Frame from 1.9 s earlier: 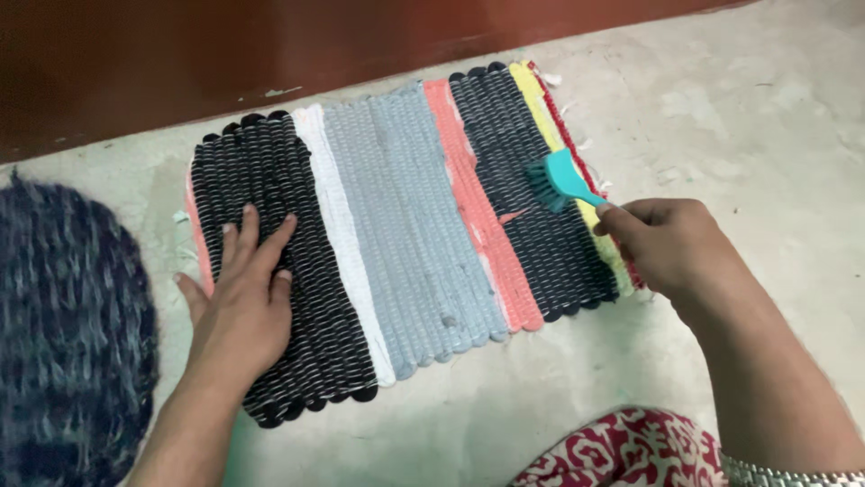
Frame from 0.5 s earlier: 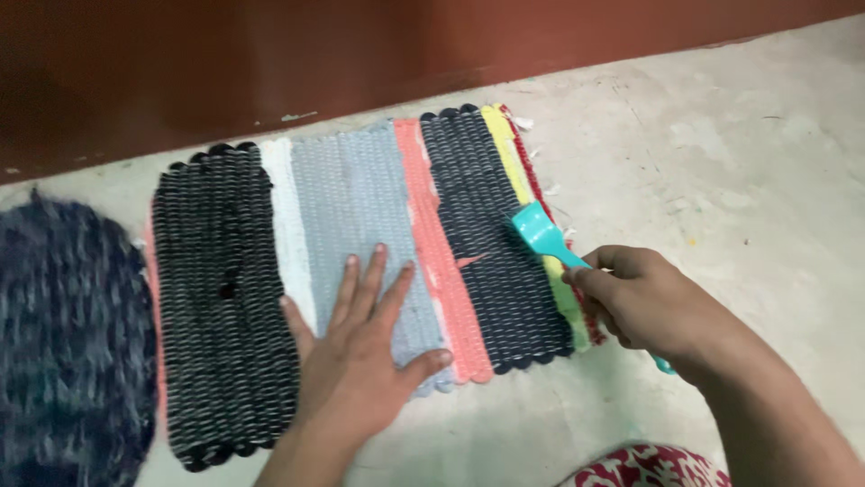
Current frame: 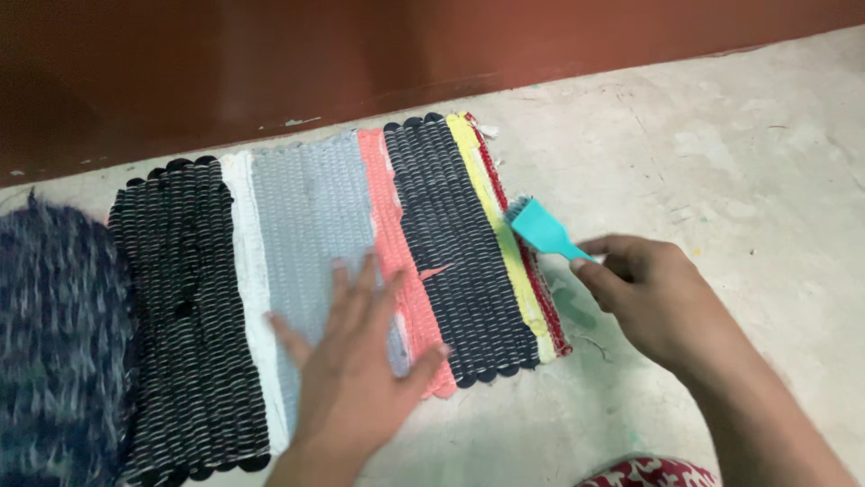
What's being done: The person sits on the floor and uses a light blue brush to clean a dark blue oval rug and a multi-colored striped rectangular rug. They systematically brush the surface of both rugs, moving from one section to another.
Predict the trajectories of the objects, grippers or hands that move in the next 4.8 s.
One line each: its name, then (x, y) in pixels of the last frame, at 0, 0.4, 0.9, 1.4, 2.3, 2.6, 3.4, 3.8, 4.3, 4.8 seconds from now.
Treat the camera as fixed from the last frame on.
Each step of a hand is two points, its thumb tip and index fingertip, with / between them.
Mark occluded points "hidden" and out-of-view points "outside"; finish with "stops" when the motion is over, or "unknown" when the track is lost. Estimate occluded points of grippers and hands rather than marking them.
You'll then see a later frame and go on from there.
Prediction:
light blue scrub brush: (557, 241) (579, 324) (537, 249) (568, 377) (541, 326) (517, 284) (507, 320) (483, 292) (481, 254) (479, 329)
left hand: (448, 351)/(403, 255) (470, 371)/(440, 279) (471, 369)/(437, 278) (467, 360)/(430, 274) (433, 330)/(399, 256) (433, 335)/(399, 258) (438, 360)/(396, 258) (438, 374)/(399, 263) stops
right hand: (570, 264)/(573, 261) (620, 337)/(614, 331) (572, 276)/(561, 253) (617, 370)/(594, 363) (599, 350)/(570, 328) (580, 307)/(551, 284) (568, 331)/(533, 309) (520, 317)/(495, 289) (522, 299)/(502, 270) (531, 355)/(500, 332)

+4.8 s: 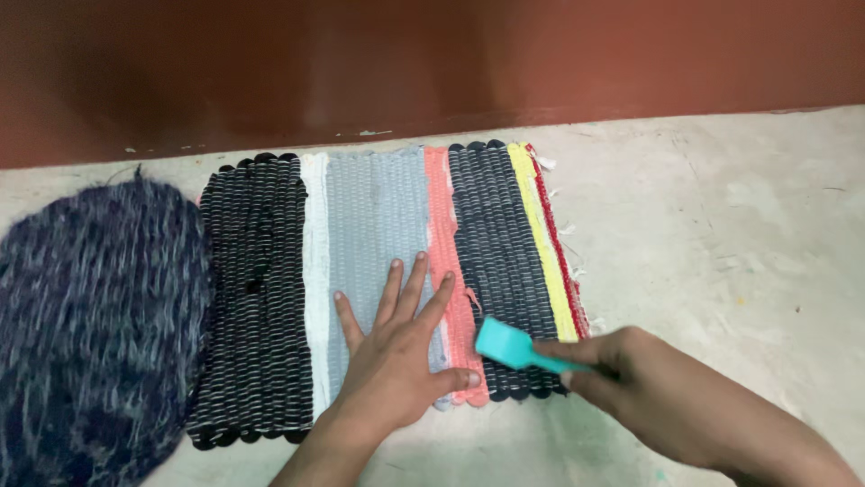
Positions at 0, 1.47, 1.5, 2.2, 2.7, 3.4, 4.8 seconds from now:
light blue scrub brush: (523, 353) (529, 352) (536, 353) (507, 330) (627, 322) (594, 316) (571, 297)
multi-colored striped rectangular rug: (388, 289) (386, 289) (387, 290) (388, 292) (390, 294) (391, 296) (401, 308)
left hand: (479, 390)/(450, 273) (475, 414)/(446, 277) (475, 415)/(447, 277) (477, 417)/(447, 278) (479, 416)/(448, 279) (484, 421)/(451, 282) (498, 442)/(436, 294)
right hand: (575, 387)/(544, 359) (579, 361)/(562, 346) (586, 361)/(569, 347) (562, 341)/(552, 326) (675, 336)/(670, 324) (652, 333)/(636, 320) (619, 310)/(608, 294)

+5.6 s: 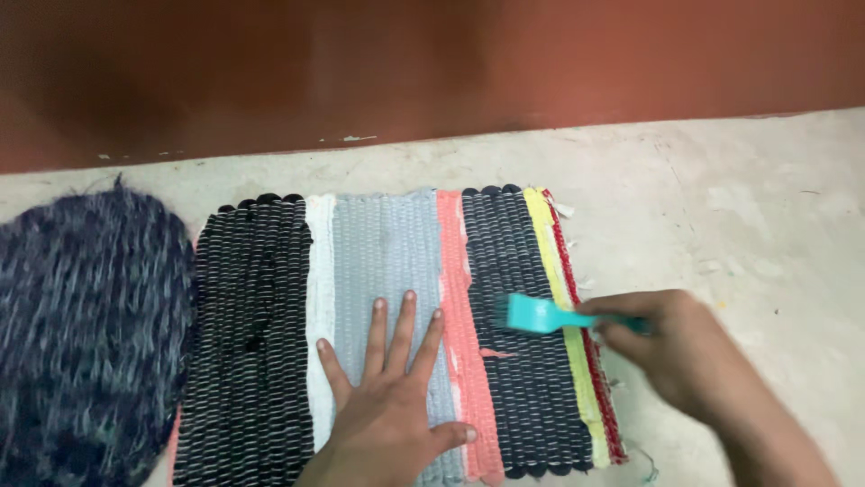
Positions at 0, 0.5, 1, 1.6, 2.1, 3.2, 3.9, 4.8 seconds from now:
light blue scrub brush: (554, 318) (526, 294) (611, 291) (554, 294) (565, 241) (482, 261) (549, 235) (517, 250)
left hand: (475, 441)/(431, 318) (488, 443)/(435, 324) (488, 443)/(438, 327) (473, 404)/(434, 294) (474, 407)/(429, 295) (477, 403)/(425, 282) (410, 419)/(389, 283) (414, 412)/(390, 274)
right hand: (596, 326)/(581, 309) (575, 307)/(563, 287) (662, 306)/(656, 291) (599, 308)/(592, 295) (592, 273)/(594, 272) (504, 283)/(486, 308) (559, 268)/(539, 278) (538, 285)/(522, 293)

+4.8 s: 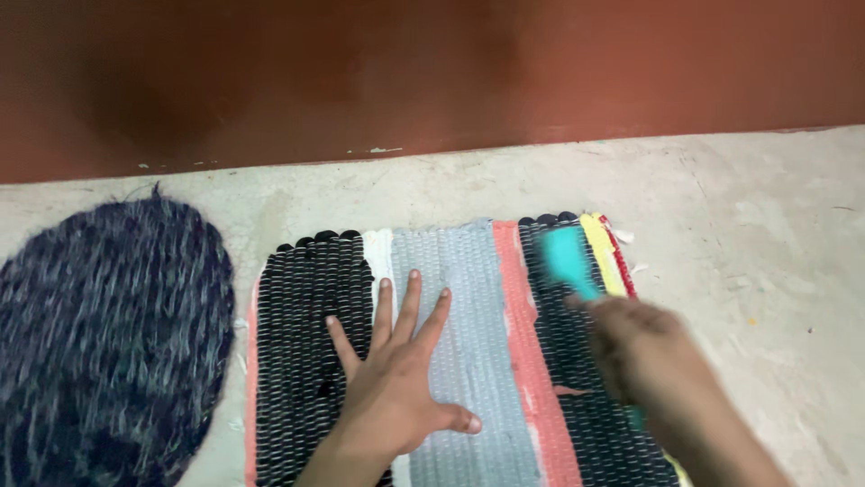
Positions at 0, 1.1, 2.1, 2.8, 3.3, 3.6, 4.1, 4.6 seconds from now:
light blue scrub brush: (574, 272) (558, 305) (589, 310) (516, 315) (671, 292) (566, 305) (643, 290) (587, 267)
left hand: (478, 442)/(443, 293) (480, 443)/(444, 302) (423, 455)/(393, 300) (438, 448)/(398, 293) (442, 447)/(404, 297) (437, 450)/(403, 296) (432, 448)/(403, 301) (436, 456)/(407, 314)
right hand: (599, 311)/(577, 316) (586, 336)/(586, 348) (618, 346)/(628, 355) (533, 351)/(536, 369) (682, 340)/(688, 353) (602, 344)/(600, 350) (672, 325)/(669, 344) (615, 307)/(605, 313)

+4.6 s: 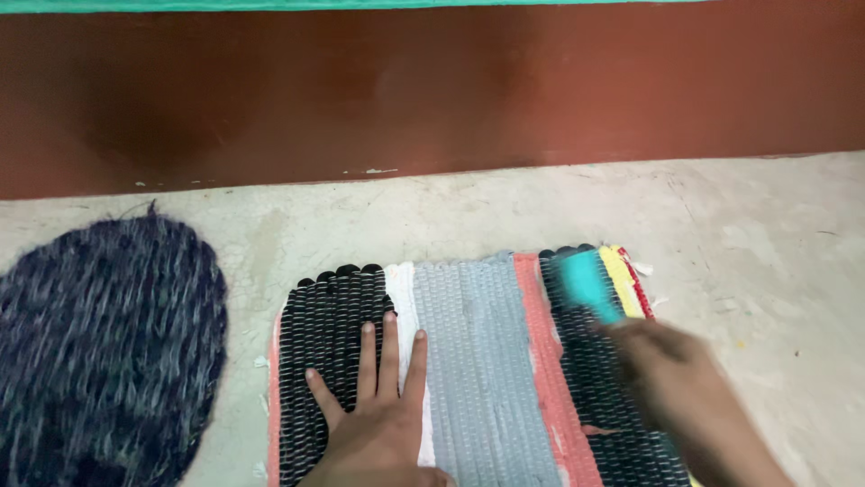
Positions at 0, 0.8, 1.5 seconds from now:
light blue scrub brush: (593, 291) (547, 286) (652, 268)
right hand: (623, 333)/(610, 337) (575, 329)/(564, 338) (662, 308)/(647, 313)

